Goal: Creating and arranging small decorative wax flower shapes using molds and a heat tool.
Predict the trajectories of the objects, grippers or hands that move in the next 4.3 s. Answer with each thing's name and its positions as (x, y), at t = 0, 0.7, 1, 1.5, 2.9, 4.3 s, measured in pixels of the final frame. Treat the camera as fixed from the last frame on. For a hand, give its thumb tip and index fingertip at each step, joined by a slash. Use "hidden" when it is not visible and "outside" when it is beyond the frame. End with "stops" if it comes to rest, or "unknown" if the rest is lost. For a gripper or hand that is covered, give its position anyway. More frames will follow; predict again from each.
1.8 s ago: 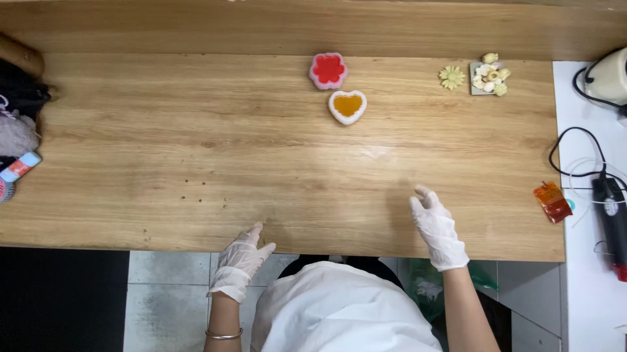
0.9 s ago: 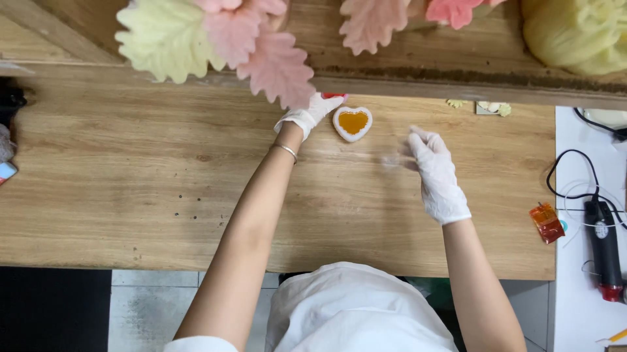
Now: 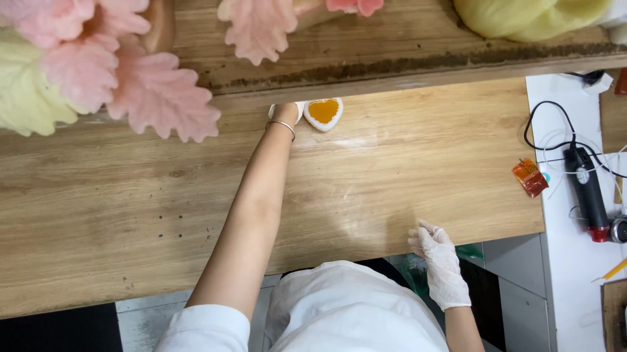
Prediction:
pink flower-shaped mold with red wax: hidden (332, 113) (399, 182) (468, 189) (488, 195) (488, 195)
dark handheld mini fan with white cable: (619, 230) (619, 230) (619, 230) (619, 230) (607, 236) (528, 197)
left hand: (319, 77)/(300, 63) (348, 130)/(319, 78) (403, 201)/(396, 150) (474, 205)/(457, 164) (532, 230)/(547, 198) (587, 180)/(574, 157)
right hand: (422, 228)/(419, 224) (427, 238)/(422, 232) (471, 231)/(462, 226) outside/(624, 214) outside outside/(595, 224)

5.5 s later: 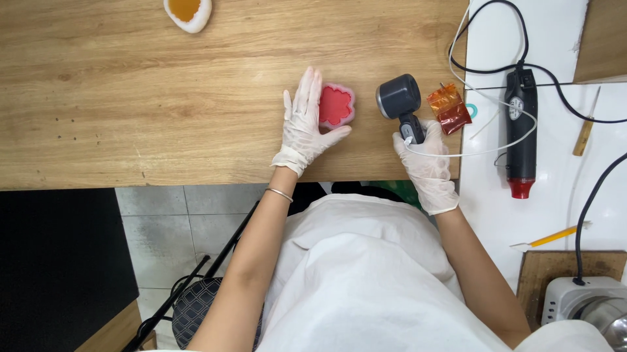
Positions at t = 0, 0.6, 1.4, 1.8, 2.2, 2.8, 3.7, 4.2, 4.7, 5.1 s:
pink flower-shaped mold with red wax: (335, 106) (335, 106) (335, 106) (335, 106) (335, 106) (322, 101) (329, 102) (331, 104) (324, 101) (324, 101)
dark handheld mini fan with white cable: (404, 108) (396, 112) (396, 113) (398, 113) (373, 113) (378, 105) (369, 113) (368, 113) (364, 112) (376, 108)
left hand: (350, 132)/(317, 73) (347, 151)/(328, 103) (356, 144)/(340, 96) (354, 144)/(340, 98) (342, 133)/(309, 72) (331, 124)/(308, 68) (324, 94)/(324, 79) (315, 94)/(322, 81) (298, 70)/(322, 74) (233, 47)/(289, 47)
right hand: (395, 136)/(416, 127) (390, 140)/(410, 128) (389, 142)/(410, 131) (390, 141)/(410, 128) (373, 135)/(393, 117) (373, 133)/(394, 113) (363, 138)/(385, 122) (362, 142)/(387, 124) (361, 138)/(380, 126) (366, 135)/(387, 125)

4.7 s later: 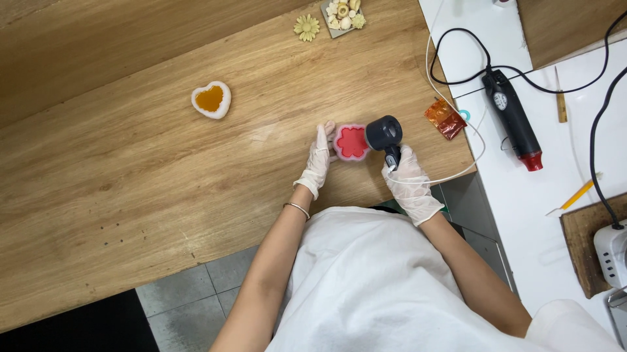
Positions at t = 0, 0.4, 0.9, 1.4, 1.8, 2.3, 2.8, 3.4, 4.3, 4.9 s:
left hand: (319, 125)/(335, 123) (270, 122)/(311, 109) (356, 158)/(342, 126) (365, 174)/(354, 134) (365, 173)/(356, 134) (355, 164)/(339, 127) stops

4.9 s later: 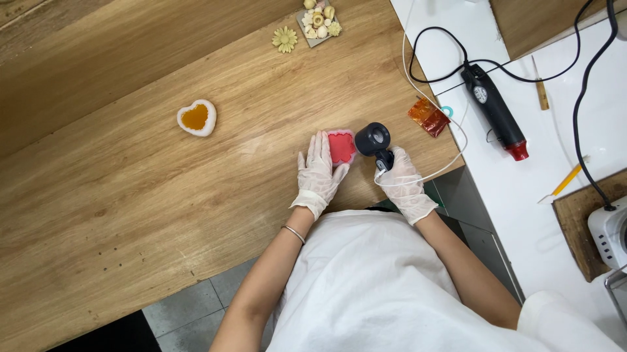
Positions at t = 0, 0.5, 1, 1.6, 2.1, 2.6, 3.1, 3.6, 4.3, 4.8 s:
dark handheld mini fan with white cable: (376, 145) (378, 145) (374, 148) (376, 149) (373, 152) (370, 145) (367, 148) (377, 146) (384, 146) (340, 104)
left hand: (348, 166)/(324, 134) (348, 166)/(324, 134) (348, 167)/(324, 134) (348, 168)/(324, 135) (348, 169)/(325, 135) (349, 170)/(323, 135) (343, 176)/(311, 138) (322, 165)/(287, 132) (226, 130)/(160, 109) (228, 130)/(157, 104)
right hand: (380, 163)/(390, 147) (380, 165)/(391, 150) (379, 167)/(389, 151) (380, 168)/(390, 145) (377, 171)/(384, 154) (375, 165)/(382, 153) (373, 166)/(379, 151) (376, 166)/(384, 154) (380, 169)/(391, 156) (344, 127)/(345, 110)

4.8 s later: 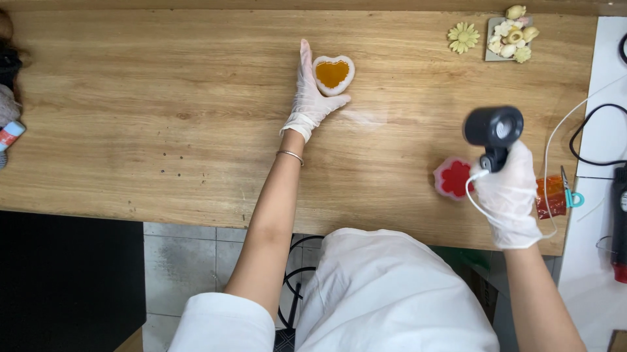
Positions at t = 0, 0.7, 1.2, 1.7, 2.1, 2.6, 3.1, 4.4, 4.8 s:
dark handheld mini fan with white cable: (494, 135) (365, 42) (369, 40) (371, 42) (370, 42) (373, 44) stops
left hand: (350, 99)/(302, 40) (349, 98)/(313, 44) (346, 97)/(312, 44) (347, 98)/(313, 43) (347, 97)/(312, 43) (348, 97)/(313, 43) stops
right hand: (482, 160)/(495, 143) (381, 68)/(381, 37) (387, 68)/(385, 33) (387, 71)/(386, 35) (387, 71)/(386, 32) (390, 72)/(390, 35) stops

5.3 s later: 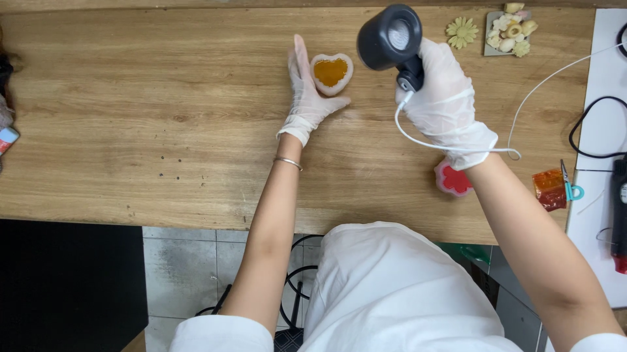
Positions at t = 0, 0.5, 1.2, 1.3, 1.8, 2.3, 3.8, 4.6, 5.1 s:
pink flower-shaped mold with red wax: (454, 177) (454, 177) (465, 174) (462, 173) (463, 175) (459, 175) (439, 152) (438, 164) (447, 174)
dark handheld mini fan with white cable: (394, 46) (493, 159) (521, 185) (517, 187) (501, 188) (512, 198) (494, 184) (478, 189) (490, 201)
left hand: (352, 103)/(297, 38) (388, 191)/(369, 141) (447, 204)/(479, 145) (448, 204)/(478, 144) (453, 203)/(480, 145) (451, 192)/(479, 150) (446, 174)/(438, 125) (443, 190)/(440, 127) (438, 195)/(458, 144)
right hand: (401, 83)/(405, 45) (492, 188)/(498, 163) (508, 209)/(522, 197) (505, 211)/(519, 201) (490, 211)/(503, 200) (489, 208)/(499, 201) (472, 200)/(478, 187) (462, 203)/(467, 196) (473, 209)/(478, 205)

